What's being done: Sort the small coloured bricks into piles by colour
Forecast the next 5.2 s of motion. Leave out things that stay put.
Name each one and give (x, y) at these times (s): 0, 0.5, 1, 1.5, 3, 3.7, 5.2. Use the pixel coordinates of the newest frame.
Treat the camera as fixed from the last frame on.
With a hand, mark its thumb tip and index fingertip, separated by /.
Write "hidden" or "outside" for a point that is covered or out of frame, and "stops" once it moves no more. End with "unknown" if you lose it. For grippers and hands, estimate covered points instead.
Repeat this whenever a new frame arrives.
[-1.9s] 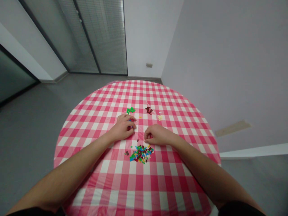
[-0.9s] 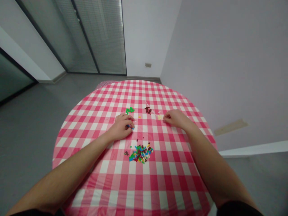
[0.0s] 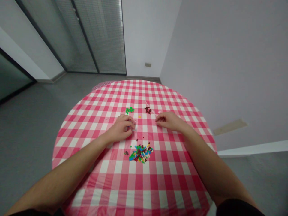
small dark red brick: (149, 143) (148, 143) (147, 133) (147, 121) hidden hidden hidden
small dark red brick: (137, 140) (137, 140) (137, 140) (139, 139) (138, 128) (139, 127) (153, 120)
left hand: (130, 129)/(134, 131) (135, 142)/(138, 144) (135, 140)/(138, 143) (140, 140)/(139, 142) (137, 127)/(137, 129) (138, 127)/(137, 130) (138, 128)/(138, 132)
right hand: (158, 123)/(156, 123) (152, 142)/(147, 145) (151, 134)/(147, 136) (148, 121)/(148, 123) (139, 129)/(137, 128) (139, 128)/(137, 127) (154, 120)/(155, 123)

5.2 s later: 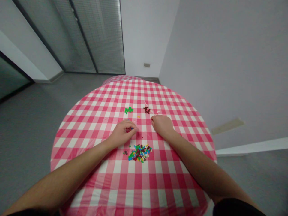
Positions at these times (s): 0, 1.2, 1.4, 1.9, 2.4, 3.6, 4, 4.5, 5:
tiny red brick: (142, 137) (142, 137) (142, 137) (142, 136) (141, 131) (136, 128) (136, 129) (137, 128) (137, 126)
left hand: (137, 128)/(137, 132) (136, 129)/(136, 132) (136, 129)/(136, 132) (132, 135)/(133, 139) (128, 136)/(130, 139) (136, 129)/(137, 131) (137, 130)/(137, 132) (137, 128)/(137, 130) (135, 127)/(137, 127)
right hand: (153, 120)/(154, 123) (150, 122)/(149, 117) (150, 122)/(149, 118) (144, 135)/(141, 136) (142, 131)/(140, 133) (138, 130)/(135, 130) (137, 131)/(135, 130) (138, 129)/(136, 129) (137, 128)/(136, 129)

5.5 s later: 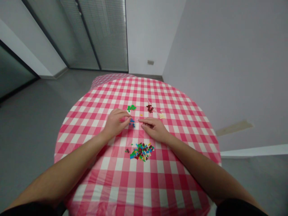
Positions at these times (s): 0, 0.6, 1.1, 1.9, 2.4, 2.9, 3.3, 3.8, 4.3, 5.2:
tiny red brick: (131, 117) (122, 115) stops
tiny pinkish red brick: hidden hidden hidden (140, 144) (149, 120) (149, 118) (150, 117) (151, 116) (151, 116) hidden
left hand: (130, 117)/(130, 117) (121, 113)/(121, 114) (120, 114)/(121, 113) (117, 113)/(119, 113) (117, 114)/(119, 113) (117, 114)/(120, 113) (118, 114)/(120, 113) (117, 114)/(120, 113) (118, 114)/(120, 113) (128, 133)/(131, 136)
right hand: (142, 125)/(136, 121) (144, 125)/(139, 123) (146, 143)/(142, 144) (144, 145)/(140, 147) (150, 120)/(149, 121) (151, 121)/(148, 119) (153, 119)/(150, 119) (155, 118)/(151, 117) (152, 117)/(152, 118) (148, 122)/(146, 122)

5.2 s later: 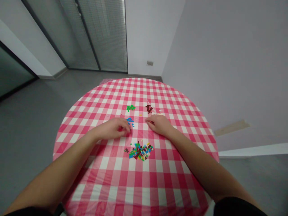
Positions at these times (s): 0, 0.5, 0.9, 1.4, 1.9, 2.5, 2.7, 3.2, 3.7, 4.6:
pile of mixed coloured bricks: (141, 151) (141, 151) (141, 151) (141, 151) (141, 151) (141, 151) (141, 151) (137, 154) (146, 148) (145, 137)
small blue brick: hidden (135, 143) (133, 144) (134, 142) (136, 129) (128, 126) stops
left hand: (127, 132)/(131, 136) (127, 141)/(130, 144) (127, 140)/(129, 144) (130, 138)/(131, 142) (134, 129)/(136, 130) (125, 128)/(126, 129) (125, 128)/(126, 129) (121, 148)/(119, 147) (125, 144)/(117, 144) (137, 146)/(130, 144)
right hand: (147, 122)/(145, 122) (138, 144)/(136, 144) (136, 147)/(134, 148) (137, 142)/(136, 144) (138, 130)/(137, 130) (141, 149)/(138, 148) (140, 149)/(137, 149) (131, 172)/(125, 152) (134, 140)/(136, 142) (145, 143)/(140, 124)

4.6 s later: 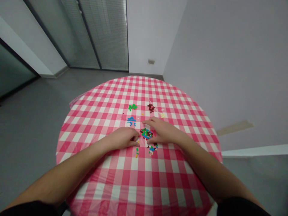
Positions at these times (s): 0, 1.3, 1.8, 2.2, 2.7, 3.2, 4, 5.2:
small green brick: hidden hidden (144, 132) (141, 128) (122, 110) (125, 111) (128, 108) (129, 108)
small dark red brick: hidden hidden hidden hidden (140, 131) (140, 131) (141, 130) (150, 111)
left hand: (139, 145)/(132, 143) (144, 139)/(140, 140) (144, 135)/(142, 135) (141, 129)/(142, 128) (119, 110)/(119, 109) (124, 112)/(125, 111) (122, 113)/(128, 106) (143, 130)/(145, 128)
right hand: (148, 143)/(142, 123) (146, 135)/(143, 134) (145, 135)/(144, 135) (141, 131)/(148, 128) (145, 124)/(147, 124) (146, 121)/(149, 122) (141, 131)/(140, 131) (151, 117)/(147, 114)

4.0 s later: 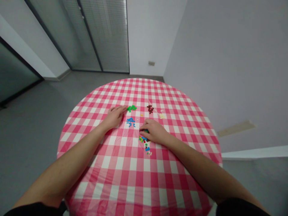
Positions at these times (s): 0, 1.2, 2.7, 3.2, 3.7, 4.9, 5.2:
small dark red brick: (140, 131) (149, 111) hidden hidden hidden hidden hidden
small green brick: hidden (143, 128) (129, 112) hidden hidden hidden hidden
tiny red brick: hidden hidden hidden (142, 133) (140, 126) (125, 115) hidden
left hand: (122, 113)/(128, 107) (142, 130)/(145, 129) (125, 114)/(129, 115) (135, 123)/(137, 122) (141, 128)/(139, 127) (125, 114)/(125, 115) (129, 115)/(128, 117)
right hand: (140, 132)/(139, 132) (150, 118)/(146, 115) (148, 144)/(147, 147) (144, 135)/(142, 136) (142, 128)/(139, 128) (147, 129)/(145, 132) (146, 131)/(146, 133)

